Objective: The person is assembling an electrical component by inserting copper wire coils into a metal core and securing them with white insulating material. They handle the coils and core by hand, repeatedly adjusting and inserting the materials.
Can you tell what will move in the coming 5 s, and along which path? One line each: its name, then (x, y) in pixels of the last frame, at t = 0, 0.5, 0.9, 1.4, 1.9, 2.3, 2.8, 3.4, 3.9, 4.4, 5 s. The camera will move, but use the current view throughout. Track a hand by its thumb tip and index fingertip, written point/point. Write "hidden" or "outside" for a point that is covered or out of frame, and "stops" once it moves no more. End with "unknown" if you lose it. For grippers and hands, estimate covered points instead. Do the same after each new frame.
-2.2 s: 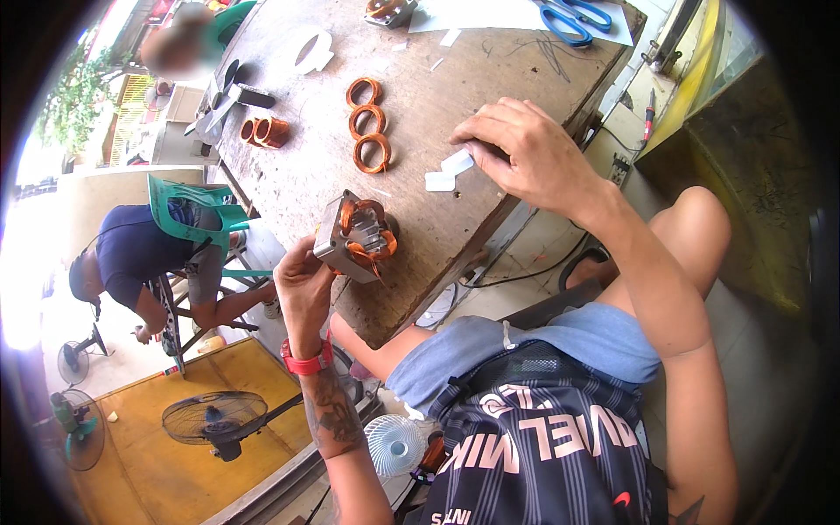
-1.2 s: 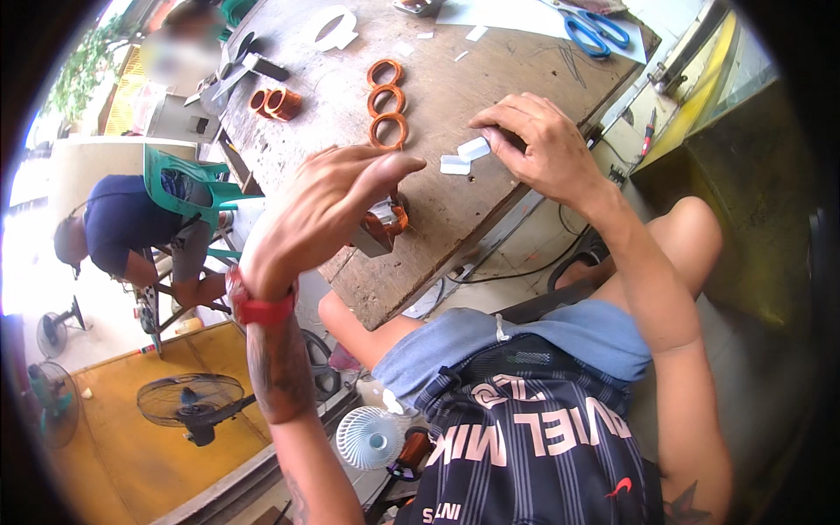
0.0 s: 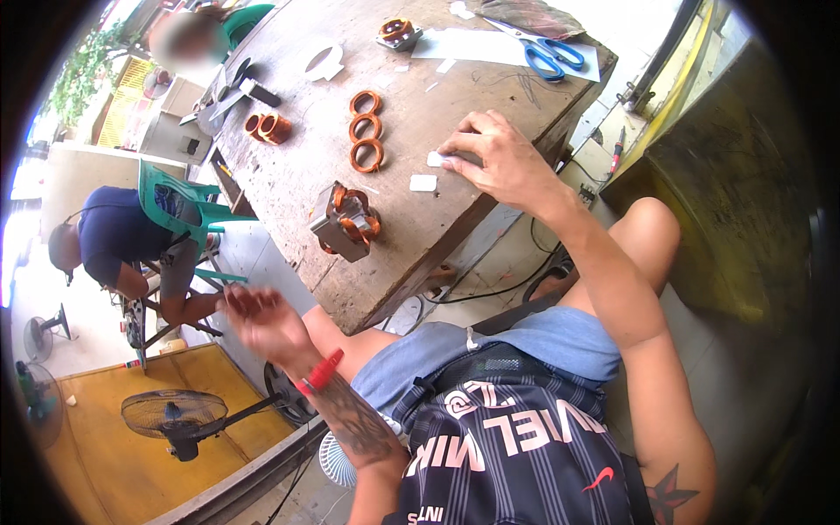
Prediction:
copper wire coil: (366, 155) (366, 155) (366, 155) (366, 155) (366, 155) (366, 155) (366, 146) (366, 136) (384, 161) (384, 191) (382, 199)
white insulating sheet: (436, 159) (455, 134) (442, 190) (279, 267) hidden hidden hidden hidden hidden hidden hidden
white insulating sheet: (423, 182) (434, 184) (434, 192) (278, 269) hidden hidden hidden hidden hidden hidden hidden
left hand: (222, 314)/(220, 286) (418, 191)/(412, 176) (435, 206)/(420, 187) (275, 279)/(264, 275) (323, 245)/(313, 228) (325, 254)/(321, 236) (295, 250)/(274, 247) (327, 151)/(317, 128) (374, 182)/(368, 161) (370, 191)/(376, 165) (364, 198)/(372, 179)
right hand: (449, 163)/(447, 148) (466, 132)/(466, 126) (461, 205)/(441, 182) (448, 193)/(436, 160) (443, 187)/(435, 165) (446, 186)/(436, 165) (361, 170)/(355, 168) (373, 133)/(369, 118) (395, 170)/(399, 150) (397, 204)/(392, 200) (396, 225)/(389, 207)

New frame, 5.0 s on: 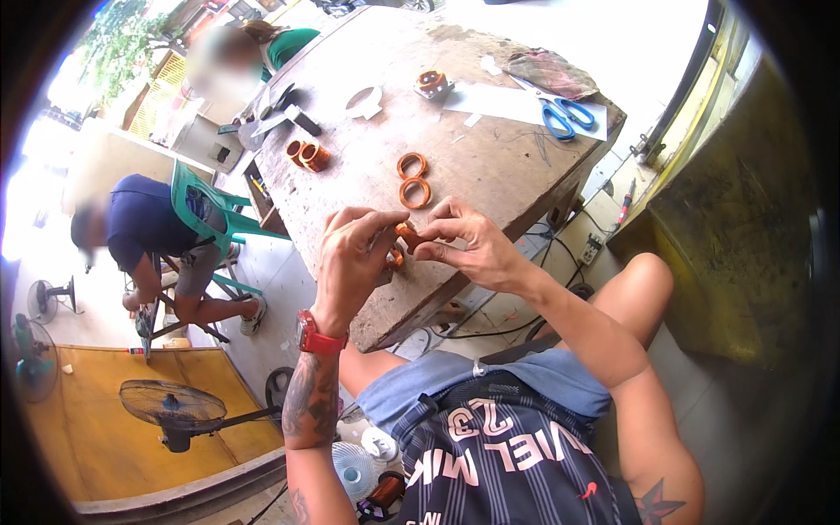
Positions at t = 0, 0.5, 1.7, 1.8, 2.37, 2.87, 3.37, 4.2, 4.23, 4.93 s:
metal stator core with copper windings: (392, 259) (392, 259) (392, 259) (392, 259) (392, 259) (392, 259) (392, 259) (371, 262) (371, 261) (369, 253)
copper wire coil: (408, 236) (405, 230) (404, 251) (404, 252) (434, 232) (416, 240) (418, 233) (413, 247) (413, 246) (391, 247)
left hand: (392, 233)/(401, 218) (430, 285)/(405, 260) (383, 248)/(387, 237) (386, 249)/(388, 235) (434, 268)/(394, 233) (381, 341)/(383, 335) (427, 305)/(422, 264) (345, 292)/(352, 276) (346, 293)/(353, 276) (352, 279)/(359, 263)
right hand: (418, 260)/(413, 244) (419, 247)/(402, 249) (418, 273)/(406, 260) (418, 273)/(406, 260) (444, 248)/(433, 238) (430, 262)/(421, 249) (431, 252)/(422, 239) (431, 265)/(428, 256) (431, 266)/(428, 257) (417, 266)/(406, 252)

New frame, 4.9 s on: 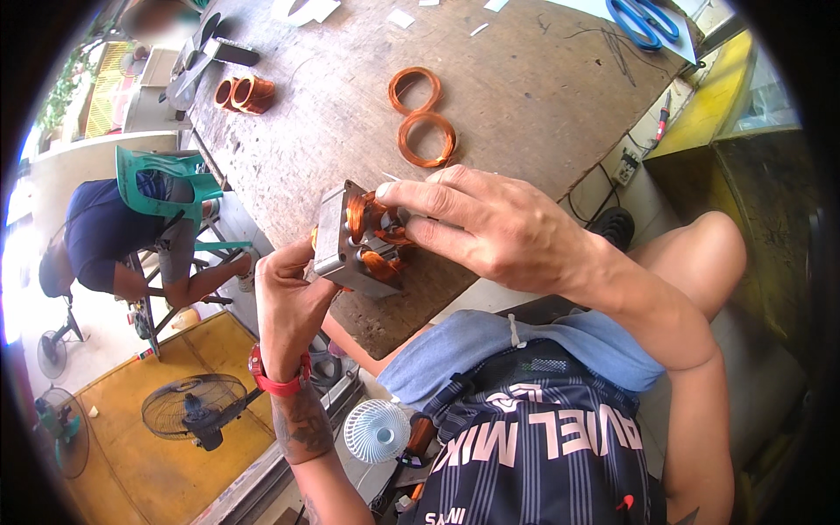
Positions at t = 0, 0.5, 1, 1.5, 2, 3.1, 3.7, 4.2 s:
left hand: (341, 265)/(347, 238) (354, 258)/(348, 229) (354, 267)/(368, 234) (369, 266)/(355, 226) (348, 264)/(340, 232) (338, 259)/(321, 231) (354, 236)/(346, 206) (342, 238)/(327, 211)
right hand: (438, 241)/(418, 222) (442, 243)/(427, 224) (426, 239)/(403, 223) (431, 242)/(407, 225) (398, 239)/(383, 221) (393, 220)/(390, 206) (397, 221)/(383, 206) (385, 220)/(384, 189)

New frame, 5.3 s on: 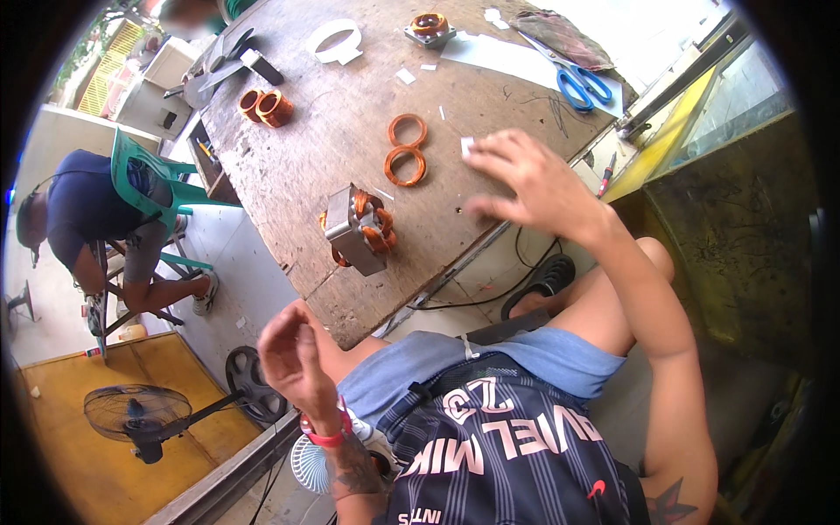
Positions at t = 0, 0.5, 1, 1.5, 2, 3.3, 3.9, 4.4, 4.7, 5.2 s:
small white insulating strip: (467, 147) (451, 308) (438, 330) (454, 295) (442, 326) (444, 349) (429, 345) (487, 254) (464, 254) hidden
small white insulating strip: (406, 75) (406, 75) (444, 110) (483, 283) (450, 319) (448, 343) (436, 339) hidden hidden hidden
left hand: (307, 329)/(287, 313) (450, 324)/(441, 299) (429, 333)/(422, 310) (442, 305)/(434, 281) (445, 332)/(437, 308) (437, 347)/(427, 333) (424, 348)/(410, 326) (355, 265)/(322, 247) (361, 265)/(336, 244) (365, 287)/(328, 246)
right hand: (478, 188)/(479, 154) (462, 308)/(459, 293) (437, 137)/(445, 110) (490, 274)/(486, 254) (454, 318)/(453, 308) (453, 343)/(454, 326) (450, 342)/(448, 333) (492, 259)/(486, 244) (462, 256)/(458, 240) (385, 243)/(389, 209)

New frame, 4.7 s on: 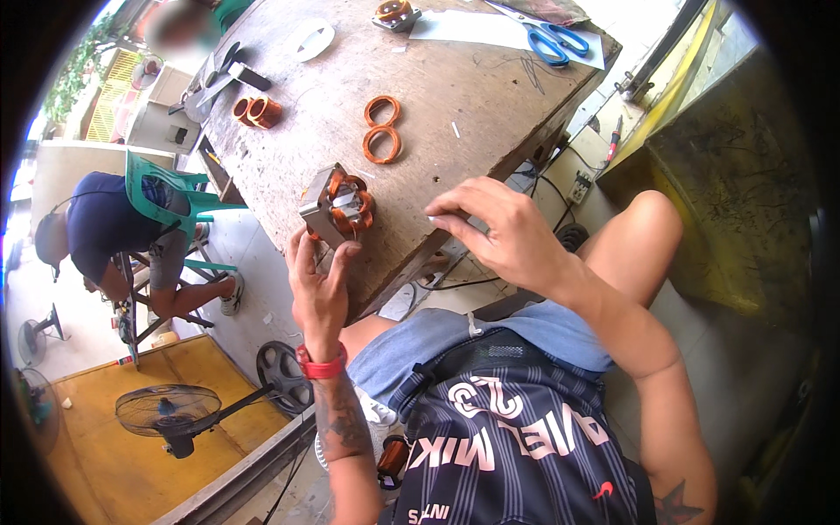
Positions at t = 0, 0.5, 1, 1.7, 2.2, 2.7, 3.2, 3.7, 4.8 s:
small white insulating strip: (433, 218) hidden hidden hidden hidden hidden (368, 218) (365, 219) hidden
left hand: (354, 244)/(329, 228) (362, 266)/(323, 230) (366, 267)/(327, 229) (364, 263)/(327, 227) stops
right hand: (440, 223)/(435, 208) (371, 220)/(376, 189) (381, 209)/(379, 177) (433, 141)/(432, 123) (390, 231)/(370, 211) (396, 221)/(381, 209) (389, 229)/(377, 207) (387, 227)/(377, 208) (373, 218)/(373, 199)

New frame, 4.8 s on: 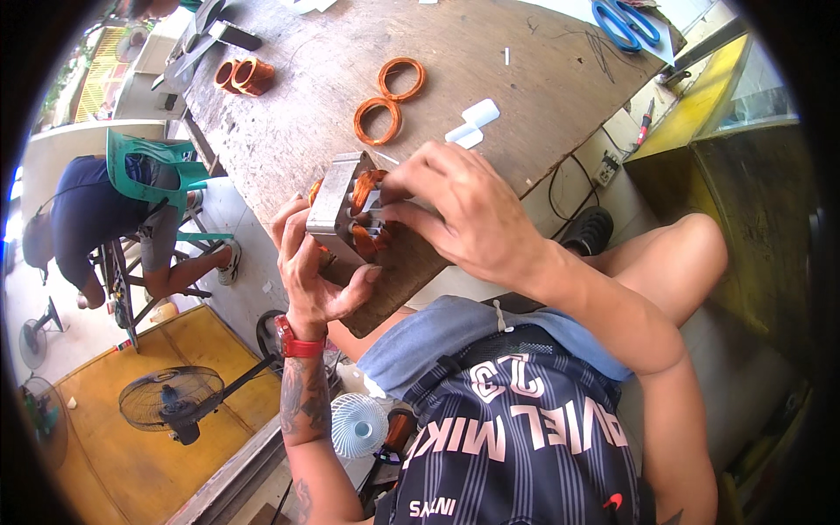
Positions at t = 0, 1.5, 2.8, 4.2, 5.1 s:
left hand: (374, 266)/(338, 215) (400, 350)/(388, 349) (286, 203)/(275, 188) (349, 192)/(334, 143) (349, 190)/(335, 142)
right hand: (398, 218)/(398, 193) (429, 367)/(410, 360) (369, 185)/(375, 147) (396, 198)/(390, 166) (390, 188)/(383, 163)

